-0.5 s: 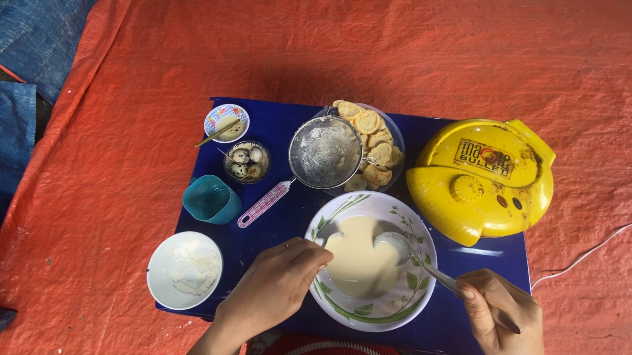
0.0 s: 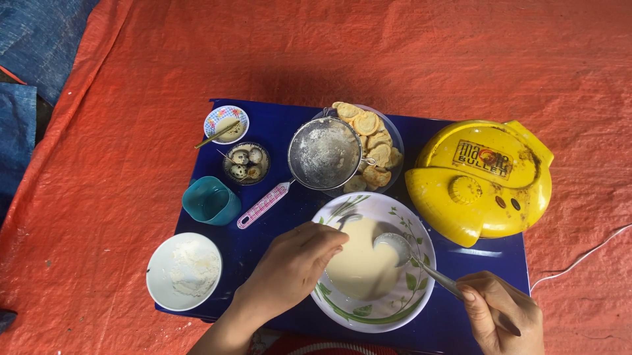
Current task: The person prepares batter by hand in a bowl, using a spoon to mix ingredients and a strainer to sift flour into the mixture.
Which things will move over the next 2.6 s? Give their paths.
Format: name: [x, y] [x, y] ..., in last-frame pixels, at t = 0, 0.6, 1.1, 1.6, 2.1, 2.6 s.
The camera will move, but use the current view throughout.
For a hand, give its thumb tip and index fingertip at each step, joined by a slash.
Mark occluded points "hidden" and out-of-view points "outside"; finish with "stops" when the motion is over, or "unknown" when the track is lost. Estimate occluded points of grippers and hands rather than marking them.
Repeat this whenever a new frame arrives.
large metal spoon: [437, 275] [438, 277] [433, 270] [409, 249] [411, 249] [439, 278]
small metal spoon: [345, 221] [354, 218] [322, 246] [324, 279] [377, 284] [330, 246]
left hand: [336, 250]/[343, 243] [338, 247]/[351, 243] [310, 264]/[318, 254] [311, 280]/[318, 270] [358, 301]/[365, 295] [321, 255]/[328, 244]
right hand: [466, 290]/[459, 295] [466, 291]/[460, 296] [457, 282]/[452, 282] [433, 260]/[427, 258] [434, 260]/[429, 259] [471, 284]/[462, 292]

